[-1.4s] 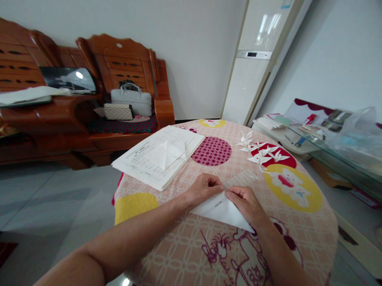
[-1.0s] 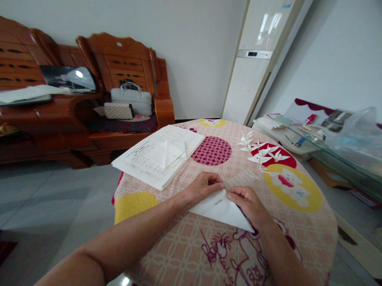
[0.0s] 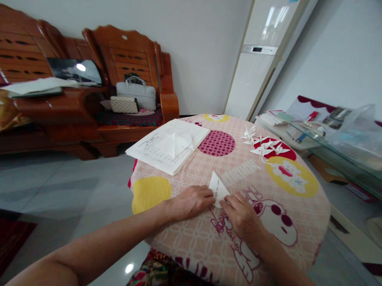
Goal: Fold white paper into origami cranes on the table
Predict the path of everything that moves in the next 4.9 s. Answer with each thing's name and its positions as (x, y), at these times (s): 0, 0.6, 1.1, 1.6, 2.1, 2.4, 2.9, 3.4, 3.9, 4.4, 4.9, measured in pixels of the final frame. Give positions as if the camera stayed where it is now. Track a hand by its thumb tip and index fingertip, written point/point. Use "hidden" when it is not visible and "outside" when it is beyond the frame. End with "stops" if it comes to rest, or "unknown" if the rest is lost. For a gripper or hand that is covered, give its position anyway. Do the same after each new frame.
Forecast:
left hand: (212, 204)/(211, 206) (213, 206)/(211, 208) (210, 202)/(209, 203) (209, 199)/(208, 202) (208, 198)/(207, 201) (208, 198)/(206, 199) (210, 197)/(213, 191) (203, 197)/(213, 195) (215, 206)/(222, 203) (218, 207)/(223, 205) (221, 205)/(224, 205)
right hand: (229, 206)/(219, 203) (226, 209)/(225, 214) (226, 206)/(225, 213) (226, 206)/(225, 211) (219, 204)/(224, 207) (218, 203)/(224, 205) (224, 205)/(225, 207) (224, 205)/(225, 207) (233, 206)/(231, 211) (237, 215)/(238, 216) (234, 212)/(235, 213)

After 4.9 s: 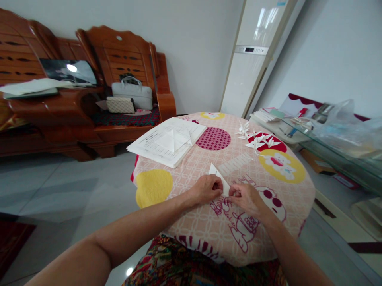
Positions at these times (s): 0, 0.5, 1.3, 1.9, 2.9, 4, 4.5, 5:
left hand: (219, 192)/(221, 192) (219, 193)/(221, 193) (223, 192)/(220, 193) (227, 195)/(220, 192) (217, 193)/(221, 192) (218, 193)/(220, 192) (220, 193)/(221, 192) (201, 187)/(208, 188)
right hand: (231, 198)/(231, 199) (232, 198)/(232, 200) (236, 198)/(236, 202) (236, 198)/(237, 203) (244, 200)/(243, 202) (239, 195)/(238, 196) (238, 198)/(238, 199) (244, 200)/(243, 201)

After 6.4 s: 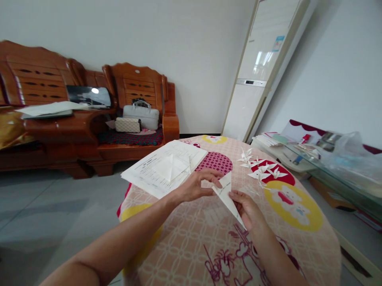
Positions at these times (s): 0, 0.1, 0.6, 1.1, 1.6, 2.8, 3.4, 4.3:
white folded paper triangle: (227, 195) (231, 196) (228, 207) (227, 211) stops
left hand: (218, 193)/(221, 188) (224, 188)/(223, 186) (235, 193)/(239, 184) (234, 200)/(236, 186) (231, 203)/(229, 197) (235, 197)/(230, 197) (235, 198)/(228, 199) (235, 197)/(227, 199)
right hand: (228, 195)/(229, 196) (229, 195)/(230, 197) (238, 189)/(234, 198) (237, 192)/(230, 195) (233, 197)/(233, 200) stops

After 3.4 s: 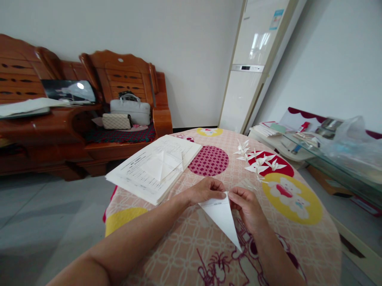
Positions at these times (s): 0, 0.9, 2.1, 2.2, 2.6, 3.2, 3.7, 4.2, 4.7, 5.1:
left hand: (230, 197)/(223, 198) (229, 196)/(222, 198) (230, 198)/(218, 199) (230, 197)/(218, 199) (229, 197)/(216, 198) (227, 195)/(218, 196) (227, 202)/(220, 202) (226, 199)/(220, 200) (225, 198)/(218, 199) (224, 203)/(219, 203)

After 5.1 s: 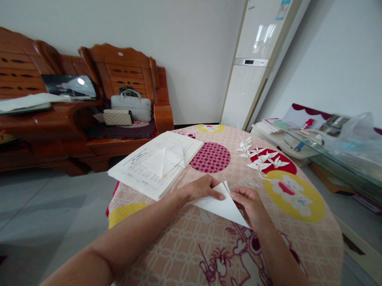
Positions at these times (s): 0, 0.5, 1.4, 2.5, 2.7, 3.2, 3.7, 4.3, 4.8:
white folded paper triangle: (221, 203) (221, 202) (219, 200) (219, 199) (218, 198) (218, 197) (219, 194) (220, 192) (219, 190)
left hand: (226, 200)/(221, 199) (225, 198)/(222, 198) (224, 198)/(220, 197) (222, 199)/(220, 197) (222, 199)/(220, 197) (221, 197)/(220, 196) (221, 196)/(219, 193) (219, 196)/(218, 193) (218, 194)/(217, 191)

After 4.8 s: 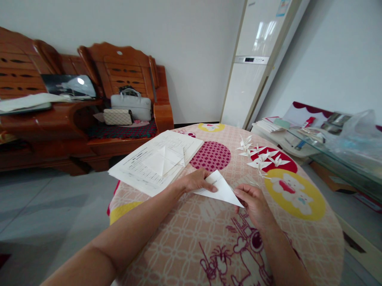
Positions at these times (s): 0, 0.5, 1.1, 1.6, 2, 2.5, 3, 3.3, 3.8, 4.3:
white folded paper triangle: (219, 189) (218, 188) (228, 176) (220, 174) stops
left hand: (218, 193)/(217, 190) (217, 192)/(216, 190) (233, 188)/(233, 198) (229, 183)/(228, 183) (233, 187)/(230, 187) (232, 185)/(229, 186) (233, 187)/(232, 193) stops
right hand: (234, 190)/(235, 198) (234, 190)/(234, 200) (239, 184)/(239, 189) (233, 187)/(231, 193) stops

